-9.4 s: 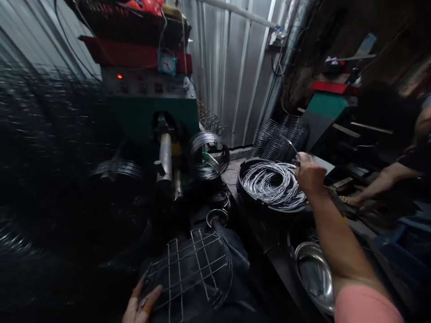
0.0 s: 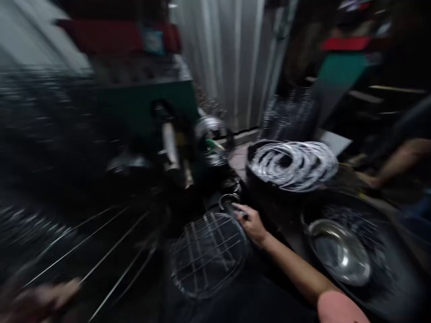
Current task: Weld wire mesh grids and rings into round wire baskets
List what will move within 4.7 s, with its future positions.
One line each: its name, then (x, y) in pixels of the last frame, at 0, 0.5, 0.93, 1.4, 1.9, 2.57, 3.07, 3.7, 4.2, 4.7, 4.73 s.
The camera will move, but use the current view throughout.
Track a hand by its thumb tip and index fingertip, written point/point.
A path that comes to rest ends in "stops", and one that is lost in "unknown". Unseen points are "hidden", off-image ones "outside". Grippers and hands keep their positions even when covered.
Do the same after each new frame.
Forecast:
round wire mesh grid basket: (208, 254) (205, 254) (207, 249) (208, 250) (208, 249) (207, 251) (205, 250) (205, 255) (201, 230) (198, 205) (197, 203)
wire ring: hidden (195, 249) (205, 251) (205, 252) (206, 250) (204, 251) (202, 252) hidden hidden hidden hidden
right hand: (233, 214)/(229, 206) (227, 212)/(223, 206) (224, 214)/(221, 212) (225, 215)/(221, 213) (225, 213)/(220, 211) (227, 226)/(223, 215) (227, 230)/(224, 217) (239, 213)/(239, 211) (242, 215)/(242, 212) (237, 218)/(234, 212) (234, 217)/(231, 211)

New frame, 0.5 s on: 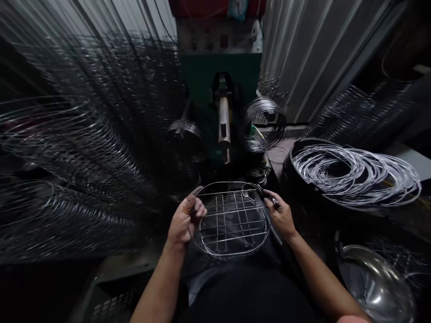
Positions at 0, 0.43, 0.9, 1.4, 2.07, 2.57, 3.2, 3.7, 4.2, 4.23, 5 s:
round wire mesh grid basket: (234, 226) (232, 223) (232, 224) (233, 223) (232, 224) (231, 223) (229, 227) (233, 205) (236, 183) (236, 181) (228, 187)
left hand: (195, 197)/(199, 192) (200, 212)/(200, 204) (201, 212)/(203, 204) (202, 211)/(204, 204) (202, 215)/(202, 207) (206, 231)/(201, 213) (236, 197)/(238, 187) unknown
right hand: (264, 198)/(261, 192) (257, 200)/(253, 197) (257, 201)/(252, 198) (257, 200)/(252, 196) (258, 211)/(255, 200) (258, 215)/(255, 203) (269, 205)/(269, 203) (272, 208)/(274, 205) (270, 209)/(269, 201) (268, 206)/(266, 199) (236, 197)/(229, 189)

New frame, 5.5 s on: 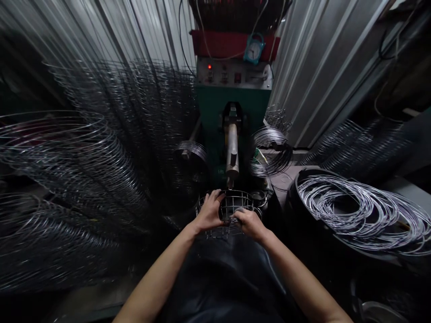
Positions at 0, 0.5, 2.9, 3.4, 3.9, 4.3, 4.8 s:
round wire mesh grid basket: (228, 214) (227, 207) hidden (232, 219) (235, 218) (234, 213) (231, 207)
left hand: (226, 222)/(226, 194) (225, 211)/(224, 187) unknown
right hand: (235, 221)/(230, 219) (232, 210)/(228, 208) (260, 247)/(258, 242) (245, 246)/(238, 244) (237, 224)/(232, 220) (241, 226)/(231, 218) (236, 213)/(230, 211)

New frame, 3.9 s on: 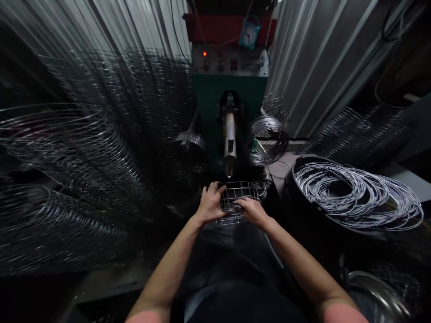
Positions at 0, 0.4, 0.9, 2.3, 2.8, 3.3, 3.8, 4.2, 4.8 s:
round wire mesh grid basket: (234, 203) (233, 198) (230, 193) (226, 181) (224, 181) (225, 196) (229, 199) (230, 195) (228, 185)
left hand: (228, 212)/(225, 187) (226, 208)/(224, 183) (224, 201)/(221, 176) (223, 183)/(216, 164) (214, 196)/(201, 170) (215, 207)/(205, 185) (222, 209)/(218, 185) (224, 205)/(220, 180) (223, 193)/(220, 172)
right hand: (236, 208)/(231, 204) (240, 210)/(230, 203) (235, 198)/(229, 196) (261, 215)/(260, 212) (261, 227)/(260, 226) (240, 216)/(235, 216) (234, 209)/(225, 200) (234, 202)/(228, 200) (231, 189)/(228, 188)

